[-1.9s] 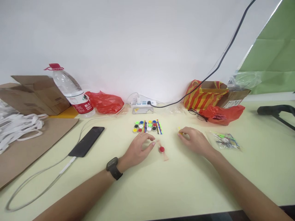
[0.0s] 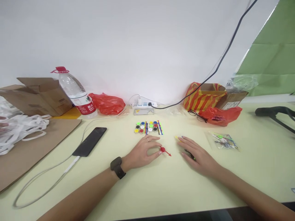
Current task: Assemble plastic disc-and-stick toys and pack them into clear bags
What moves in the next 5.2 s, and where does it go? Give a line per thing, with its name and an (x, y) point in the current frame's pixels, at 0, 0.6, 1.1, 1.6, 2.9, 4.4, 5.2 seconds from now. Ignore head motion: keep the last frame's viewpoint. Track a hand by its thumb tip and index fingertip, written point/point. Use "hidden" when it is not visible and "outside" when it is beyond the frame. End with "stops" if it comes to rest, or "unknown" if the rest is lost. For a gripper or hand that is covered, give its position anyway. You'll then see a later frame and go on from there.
yellow disc-and-stick toy: (177, 138) (166, 178) (157, 166) (155, 155) stops
blue disc-and-stick toy: (184, 138) (172, 171) (162, 156) (155, 150) (154, 149) stops
green disc-and-stick toy: hidden (195, 203) (172, 170) (166, 154) stops
black disc-and-stick toy: (190, 155) (183, 196) (170, 169) (173, 154) (172, 152) stops
small clear plastic bag: (175, 112) (175, 112) (175, 112) (175, 112) (175, 112) (175, 112) (182, 111)
left hand: (161, 153)/(164, 149) (158, 150)/(159, 150) (159, 149)/(164, 145) (161, 158)/(167, 147) (163, 154)/(165, 145) (155, 142)/(159, 142) (153, 140)/(156, 140)
right hand: (184, 155)/(177, 143) (185, 198)/(165, 186) (164, 172)/(152, 159) (165, 159)/(162, 145) (171, 159)/(166, 148) (173, 122)/(178, 117) (187, 115)/(184, 113)

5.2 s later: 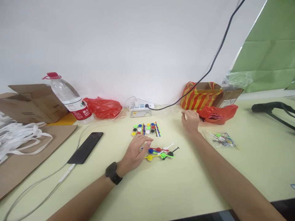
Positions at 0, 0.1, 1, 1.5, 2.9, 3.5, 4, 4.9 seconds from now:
small clear plastic bag: (177, 112) (179, 108) (163, 128) (167, 137) (148, 107) (159, 131) (165, 116) (155, 133)
left hand: (149, 143)/(153, 143) (149, 142)/(152, 138) (160, 121)/(157, 122) (162, 123)/(162, 123) (134, 102)/(133, 96) (160, 133)/(165, 135) (155, 107)/(155, 110) (161, 173)/(168, 156)
right hand: (184, 115)/(181, 114) (186, 110)/(183, 108) (166, 120)/(160, 114) (167, 127)/(165, 125) (168, 109)/(165, 101) (161, 116)/(155, 110) (175, 115)/(149, 111) (160, 155)/(139, 137)

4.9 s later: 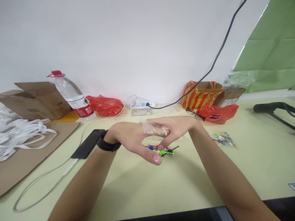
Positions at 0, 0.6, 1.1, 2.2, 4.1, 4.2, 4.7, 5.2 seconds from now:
small clear plastic bag: (154, 129) (163, 115) (153, 131) (154, 131) (149, 111) (151, 109) (143, 112) (142, 114)
left hand: (159, 167)/(167, 152) (153, 122)/(158, 121) (149, 122)/(150, 126) (150, 122)/(153, 125) unknown
right hand: (159, 151)/(139, 134) (166, 132)/(149, 113) (164, 117)/(155, 109) (162, 129)/(164, 126) (161, 116)/(166, 114) (160, 115)/(167, 114) (159, 120)/(159, 120) (157, 149)/(149, 145)

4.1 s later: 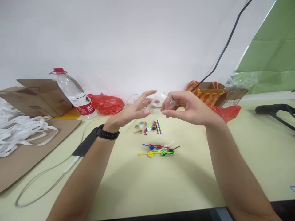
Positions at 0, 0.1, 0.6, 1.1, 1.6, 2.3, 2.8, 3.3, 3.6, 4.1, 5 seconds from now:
red disc-and-stick toy: (159, 147) (159, 147) (159, 147) (159, 148) (159, 141) (168, 96) (149, 118) (142, 115) (141, 115) (136, 128) (139, 129)
blue disc-and-stick toy: (152, 147) (152, 147) (152, 147) (152, 147) (152, 147) (152, 147) (152, 147) (152, 147) (151, 148) (153, 129) (152, 122)
small clear plastic bag: (152, 109) (154, 107) (145, 111) (144, 112) (144, 112) (154, 113) (154, 115) (147, 113) (145, 112) (142, 122) (145, 124)
right hand: (164, 114)/(169, 113) (164, 113)/(170, 112) (161, 119)/(161, 119) (159, 148)/(150, 144) (156, 141)/(149, 141) (177, 94)/(175, 92) (170, 104)/(167, 102) (165, 139)/(166, 138) (157, 152)/(159, 150) (160, 128)/(160, 130) (160, 115)/(159, 118)

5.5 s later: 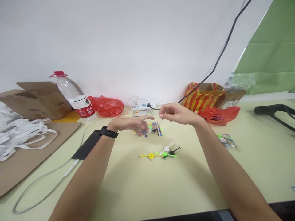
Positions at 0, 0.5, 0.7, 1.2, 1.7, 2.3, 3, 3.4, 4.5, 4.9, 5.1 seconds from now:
red disc-and-stick toy: (140, 132) (140, 132) (139, 132) (140, 131) (141, 131) (144, 132) (142, 129) (142, 123) hidden hidden hidden
yellow disc-and-stick toy: (151, 157) (151, 157) (151, 157) (151, 157) (151, 157) (151, 157) (151, 157) (151, 157) (155, 133) (164, 111) (161, 115)
white disc-and-stick toy: (166, 149) (166, 149) (167, 148) (166, 148) (170, 111) (152, 117) (146, 121) (146, 116) hidden hidden hidden
small clear plastic bag: (146, 126) (146, 127) (146, 126) (147, 124) (147, 124) (147, 126) (146, 123) (149, 112) (158, 125) (160, 129) (159, 129)
left hand: (146, 129)/(156, 120) (144, 129)/(154, 122) (144, 128)/(154, 120) (144, 126)/(153, 117) (144, 126)/(153, 117) (147, 126)/(157, 119) (145, 112)/(156, 115) (142, 115)/(152, 117) unknown
right hand: (160, 118)/(163, 119) (172, 146)/(167, 142) (176, 148)/(172, 144) (174, 146)/(171, 144) (177, 113)/(178, 113) (158, 116)/(160, 117) (157, 117)/(156, 117) (160, 105)/(159, 103) (149, 134)/(149, 129) (163, 105)/(162, 107) (159, 113)/(158, 116)

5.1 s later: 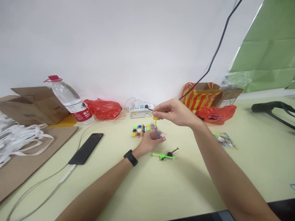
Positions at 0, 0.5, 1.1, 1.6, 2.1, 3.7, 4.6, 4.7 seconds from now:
yellow disc-and-stick toy: (155, 117) (163, 127) (164, 132) (164, 135) hidden hidden hidden hidden
green disc-and-stick toy: (162, 156) (162, 156) (162, 156) (157, 146) (150, 134) (152, 136) stops
black disc-and-stick toy: (170, 154) (170, 154) (170, 154) (170, 154) (170, 154) hidden (149, 159) (146, 129)
right hand: (153, 115)/(154, 118) (159, 124)/(171, 127) (160, 136)/(167, 138) unknown

